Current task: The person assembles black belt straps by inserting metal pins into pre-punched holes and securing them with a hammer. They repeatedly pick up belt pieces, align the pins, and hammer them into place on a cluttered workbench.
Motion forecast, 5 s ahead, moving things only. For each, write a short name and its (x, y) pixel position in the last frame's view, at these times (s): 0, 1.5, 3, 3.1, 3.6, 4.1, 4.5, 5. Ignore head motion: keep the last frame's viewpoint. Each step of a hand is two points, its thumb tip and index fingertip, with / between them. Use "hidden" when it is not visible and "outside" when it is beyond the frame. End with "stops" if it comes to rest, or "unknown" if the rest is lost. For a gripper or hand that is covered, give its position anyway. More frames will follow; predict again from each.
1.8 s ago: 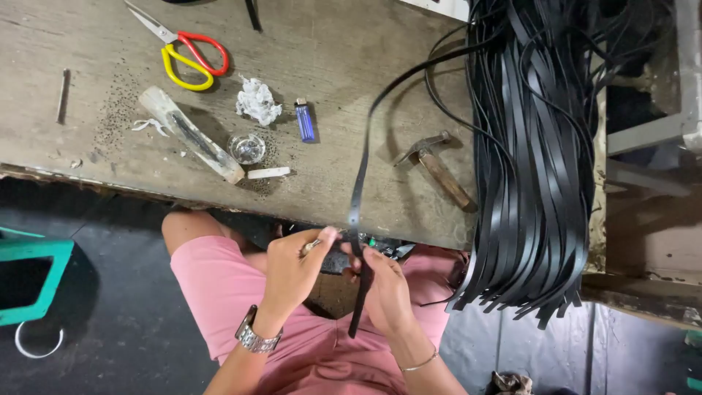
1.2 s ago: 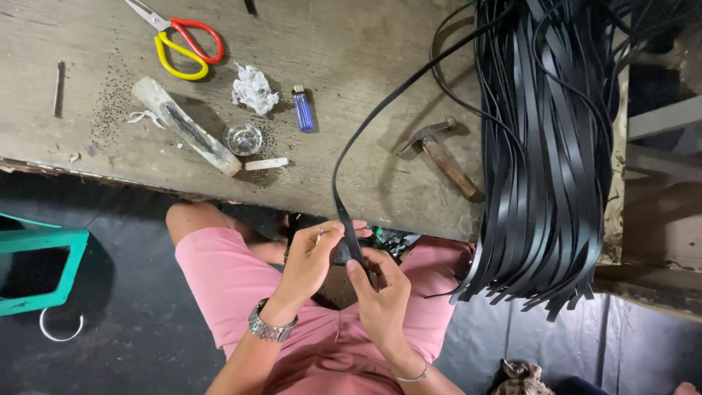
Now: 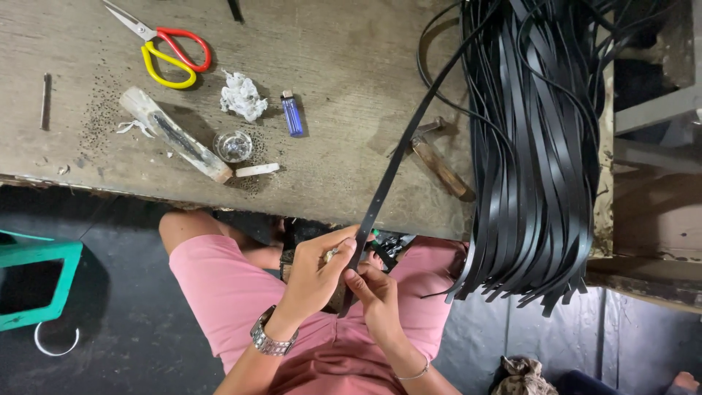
black belt strap: (427, 100) (407, 65) outside outside hidden hidden hidden hidden
metal punch wrapped in white cloth: (330, 255) hidden (318, 157) stops
left hand: (350, 242)/(360, 226) (404, 97)/(404, 101) outside outside (428, 189)/(439, 188) (481, 247)/(493, 245) (476, 253)/(486, 253) (466, 260)/(480, 252)
right hand: (347, 272)/(346, 285) (477, 236)/(478, 218) outside outside (534, 221)/(548, 209) (541, 246)/(547, 236) (541, 244)/(536, 240) (525, 241)/(527, 240)

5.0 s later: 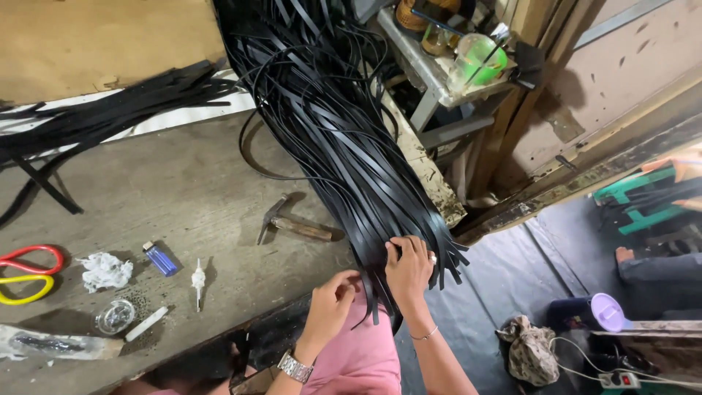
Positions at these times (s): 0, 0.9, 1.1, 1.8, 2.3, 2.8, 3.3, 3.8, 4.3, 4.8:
black belt strap: (367, 208) (258, 228) (200, 201) (169, 203) (178, 197) (177, 188) (168, 187) stops
left hand: (351, 288)/(359, 274) (268, 330)/(277, 316) (243, 344)/(245, 334) (253, 333)/(255, 335) (197, 285)/(192, 290) (188, 273)/(185, 263) (185, 280)/(194, 274) (191, 280)/(201, 273) stops
right hand: (391, 245)/(392, 243) (266, 246)/(257, 242) (201, 219)/(194, 224) (228, 304)/(216, 285) (231, 310)/(217, 280) (223, 311)/(215, 270) (226, 315)/(213, 272) (228, 319)/(212, 274) (225, 323)/(215, 276) (223, 325)/(214, 277)

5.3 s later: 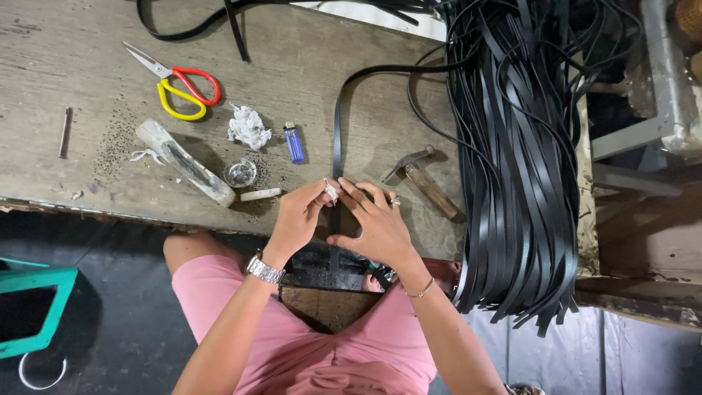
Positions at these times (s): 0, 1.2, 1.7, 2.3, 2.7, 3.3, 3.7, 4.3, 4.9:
hammer with wooden handle: (427, 184) (421, 182) (369, 207) (417, 183) (430, 175) (430, 175) (430, 175) (430, 175) (399, 200)
metal punch wrapped in white cloth: (330, 191) (337, 198) (338, 202) (336, 199) (337, 197) (325, 189) (326, 190) (337, 199) (337, 204)
right hand: (324, 241)/(335, 191) (417, 190)/(429, 175) (371, 222)/(377, 197) (399, 190)/(417, 168) (360, 199)/(360, 172) (325, 232)/(335, 192) (325, 231)/(336, 191) (403, 190)/(418, 170) (390, 216)/(404, 196)

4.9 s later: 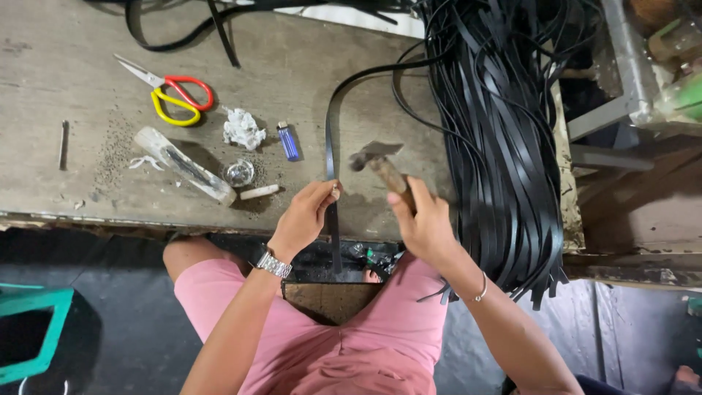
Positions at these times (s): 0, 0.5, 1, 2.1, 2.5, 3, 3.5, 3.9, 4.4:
hammer with wooden handle: (394, 181) (403, 191) (418, 158) (423, 158) (423, 158) (421, 156) (369, 187) (386, 180) (423, 158)
metal punch wrapped in white cloth: (335, 193) (338, 194) (336, 191) (323, 179) (325, 180) (332, 187) stops
left hand: (329, 195)/(341, 188) (332, 196)/(341, 191) (334, 196)/(339, 188) (321, 179)/(326, 172) (324, 182)/(327, 175) (331, 188)/(336, 178) stops
right hand: (386, 199)/(397, 180) (390, 213)/(404, 199) (416, 173)/(425, 154) (332, 222)/(332, 184) (332, 223)/(334, 185) (416, 165)/(431, 157) (366, 214)/(375, 194) (377, 197)/(391, 178) (361, 188)/(359, 170)

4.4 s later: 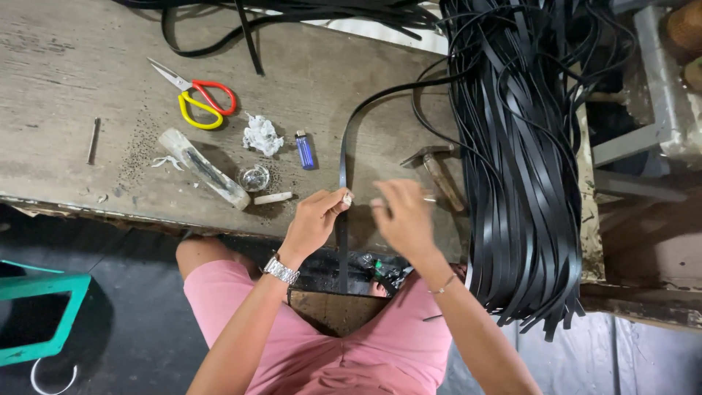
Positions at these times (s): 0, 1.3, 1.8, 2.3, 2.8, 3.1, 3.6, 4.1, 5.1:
black belt strap: (362, 105) (369, 109) (370, 108) (366, 109) (366, 109) (366, 109) (366, 109) (362, 108) (371, 117)
hammer with wooden handle: (439, 177) (439, 177) (439, 177) (439, 173) (401, 194) (420, 193) (434, 174) (439, 180) (439, 180)
metal punch wrapped in white cloth: (347, 200) (338, 188) (339, 189) (346, 197) (347, 198) (347, 196) (347, 198) (342, 197) (334, 187)
left hand: (346, 203)/(349, 194) (335, 191)/(338, 181) (337, 191)/(340, 182) (340, 199)/(349, 190) (339, 201)/(350, 191) (338, 200)/(348, 193) (341, 202)/(349, 191) (338, 198)/(343, 200) (334, 189)/(337, 177)
right hand: (374, 202)/(374, 184) (339, 229)/(345, 196) (340, 229)/(345, 197) (431, 185)/(451, 168) (393, 209)/(403, 205) (417, 214)/(419, 203) (428, 182)/(442, 171) (341, 218)/(345, 188) (340, 226)/(344, 195)

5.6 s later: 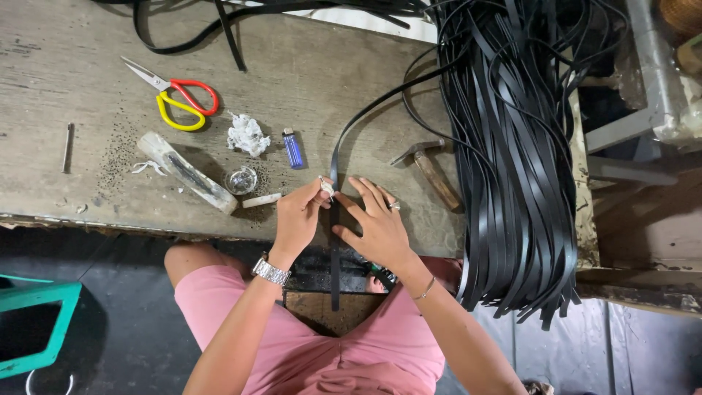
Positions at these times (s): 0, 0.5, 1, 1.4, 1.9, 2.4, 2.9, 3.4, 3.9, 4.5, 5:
black belt strap: (361, 113) (362, 113) (363, 114) (361, 113) (361, 113) (361, 113) (361, 113) (375, 131) stops
hammer with wooden handle: (433, 176) (433, 176) (433, 176) (431, 174) (369, 204) (389, 193) (426, 170) stops
metal punch wrapped in white cloth: (327, 189) (326, 189) (331, 192) (335, 194) (336, 199) (338, 196) (338, 194) (319, 183) (331, 192) (332, 193) (339, 199)
left hand: (324, 191)/(329, 180) (322, 191)/(329, 183) (328, 194)/(337, 187) (331, 196)/(338, 185) (330, 200)/(341, 189) (329, 199)/(338, 183) (333, 199)/(337, 184) (317, 183)/(321, 172) (326, 196)/(328, 184) (327, 198)/(329, 184) (337, 203)/(341, 192)
right hand: (333, 227)/(336, 195) (332, 229)/(336, 195) (332, 228)/(337, 196) (426, 185)/(442, 175) (363, 229)/(379, 212) (383, 208)/(396, 207) (355, 203)/(356, 178) (330, 236)/(334, 198) (329, 237)/(339, 189) (327, 240)/(338, 191) (410, 186)/(421, 168)

